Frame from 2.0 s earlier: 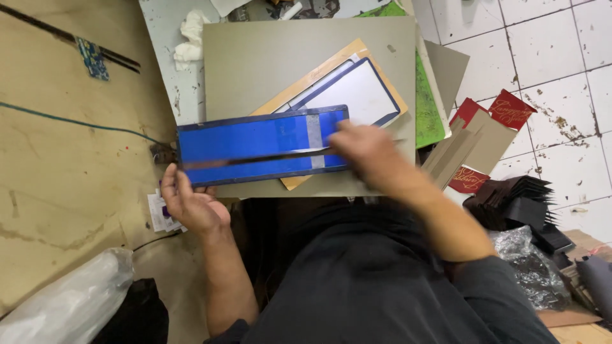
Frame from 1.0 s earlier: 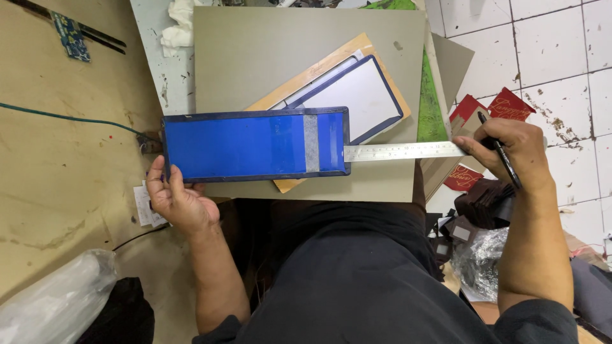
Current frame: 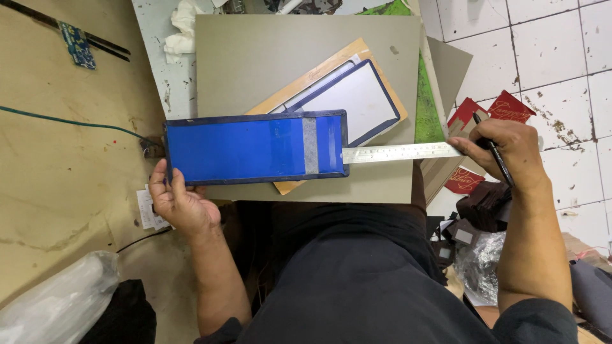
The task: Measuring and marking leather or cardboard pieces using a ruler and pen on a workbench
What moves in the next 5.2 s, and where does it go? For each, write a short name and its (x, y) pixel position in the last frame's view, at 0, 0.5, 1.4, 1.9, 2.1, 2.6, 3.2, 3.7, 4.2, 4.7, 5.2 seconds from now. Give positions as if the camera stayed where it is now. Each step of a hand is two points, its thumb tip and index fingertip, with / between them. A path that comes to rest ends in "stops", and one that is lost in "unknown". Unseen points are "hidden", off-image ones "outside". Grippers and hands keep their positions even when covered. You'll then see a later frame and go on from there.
blue rectangular panel with dark edging: (257, 148) (257, 148) (257, 148) (257, 148) (257, 148) (264, 148) (281, 146) (276, 148) stops
steel ruler: (419, 151) (419, 151) (419, 151) (419, 151) (419, 151) (397, 145) (289, 162) stops
black pen: (494, 151) (492, 151) (492, 152) (493, 152) (493, 152) (482, 156) (331, 170) (397, 152) (424, 135) stops
left hand: (175, 170)/(161, 163) (175, 171)/(162, 163) (175, 171)/(163, 163) (175, 171)/(163, 164) (175, 172)/(162, 164) (180, 173)/(165, 166) (190, 174)/(180, 164) (189, 174)/(176, 167) stops
right hand: (452, 139)/(478, 149) (450, 141)/(477, 151) (451, 140)/(478, 150) (451, 140)/(476, 150) (451, 141)/(478, 151) (438, 165)/(454, 147) (310, 165)/(306, 154) (375, 131)/(361, 114) (374, 146)/(378, 139) stops

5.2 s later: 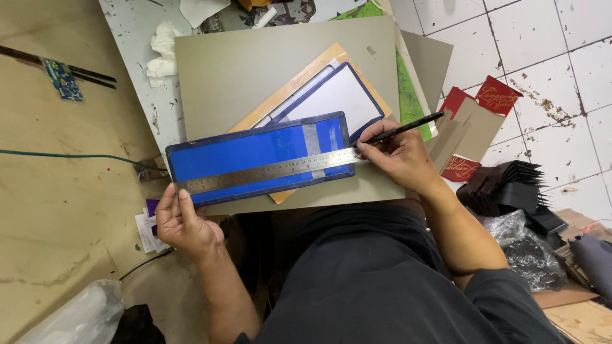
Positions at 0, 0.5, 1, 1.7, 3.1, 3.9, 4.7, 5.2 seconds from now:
blue rectangular panel with dark edging: (260, 159) (261, 158) (264, 158) (266, 157) (262, 158) (264, 157) (285, 155) (293, 135)
steel ruler: (272, 171) (273, 170) (272, 172) (274, 170) (274, 171) (276, 171) (284, 167) (288, 147)
black pen: (400, 130) (397, 129) (388, 160) (368, 161) (374, 160) (376, 162) (351, 172) (356, 141)
left hand: (180, 194)/(168, 191) (179, 194)/(167, 190) (181, 192)/(170, 190) (183, 191)/(170, 186) (180, 193)/(168, 190) (183, 191)/(171, 187) (205, 177)/(196, 169) (214, 165)/(206, 159)
right hand: (359, 146)/(360, 137) (357, 146)/(357, 138) (360, 141)/(352, 133) (356, 150)/(361, 144) (362, 150)/(367, 142) (364, 151)/(369, 142) (338, 179)/(339, 156) (355, 143)/(347, 127)

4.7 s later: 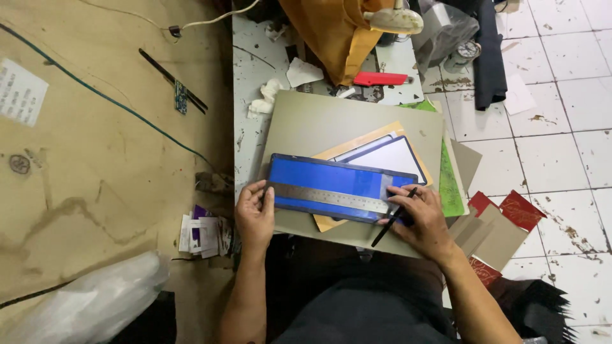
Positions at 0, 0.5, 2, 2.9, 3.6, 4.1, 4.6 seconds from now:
blue rectangular panel with dark edging: (340, 189) (350, 177) (342, 184) stops
steel ruler: (337, 199) (343, 185) (352, 191) stops
black pen: (394, 217) (401, 195) (446, 113) (448, 113) (450, 112) (449, 113) (470, 135)
right hand: (381, 221)/(387, 200) (399, 197)/(396, 181) (414, 115)/(417, 114) (417, 114)/(418, 115) (419, 115)/(421, 115) (418, 114)/(420, 115) (449, 120)/(441, 117)

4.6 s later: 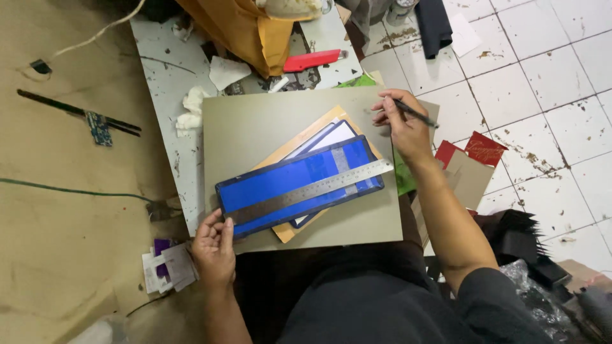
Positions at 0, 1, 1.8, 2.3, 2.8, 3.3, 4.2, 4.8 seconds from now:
blue rectangular panel with dark edging: (298, 185) (304, 184) (301, 190) (298, 186) (299, 186) (300, 187) (300, 189) (281, 199)
steel ruler: (310, 191) (309, 196) (352, 205) (351, 205) (347, 205) (349, 205) (348, 204) (327, 199)
black pen: (411, 111) (387, 189) (424, 198) (421, 196) (419, 196) (420, 195) (418, 194) (426, 114)
left hand: (228, 221)/(221, 211) (242, 185)/(237, 178) (292, 249)/(268, 218) (291, 246)/(271, 219) (292, 247)/(274, 222) (293, 248)/(277, 225) (288, 241)/(281, 228) (250, 226)/(248, 240)
right hand: (387, 99)/(380, 96) (367, 196)/(367, 181) (389, 193)/(404, 193) (387, 191)/(403, 192) (385, 192)/(401, 190) (386, 193)/(401, 189) (384, 190)/(402, 187) (398, 107)/(387, 111)

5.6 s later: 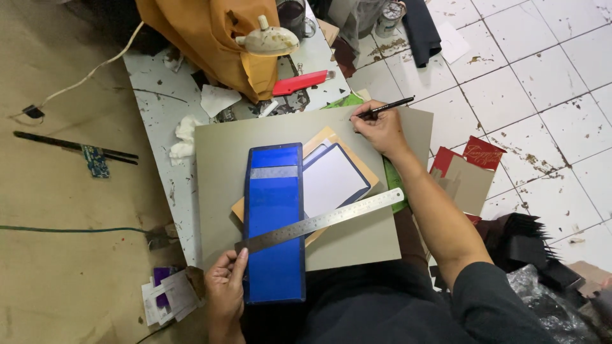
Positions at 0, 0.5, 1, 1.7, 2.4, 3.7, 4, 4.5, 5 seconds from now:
black pen: (383, 108) (385, 108) (386, 109) (396, 109) (394, 109) (388, 113) stops
left hand: (245, 252)/(243, 263) (246, 251)/(244, 260) (246, 249)/(244, 259) (254, 240)/(252, 233) stops
right hand: (353, 119)/(356, 117) (355, 118)/(357, 118) (358, 118)/(359, 119) (366, 113)/(369, 111) (362, 115)/(366, 114) (357, 119)/(360, 117) (356, 121)/(359, 119) stops

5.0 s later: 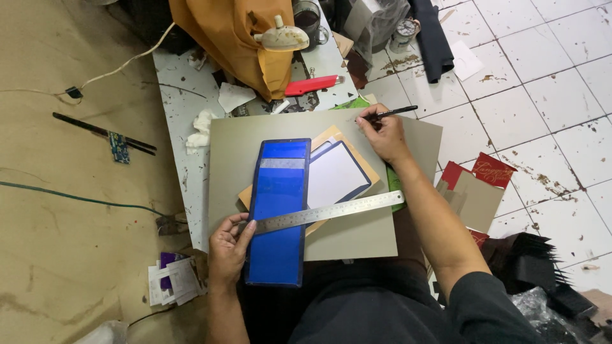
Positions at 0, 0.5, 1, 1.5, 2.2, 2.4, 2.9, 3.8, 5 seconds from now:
black pen: (387, 114) (386, 115) (384, 116) (397, 105) (397, 112) (394, 113) stops

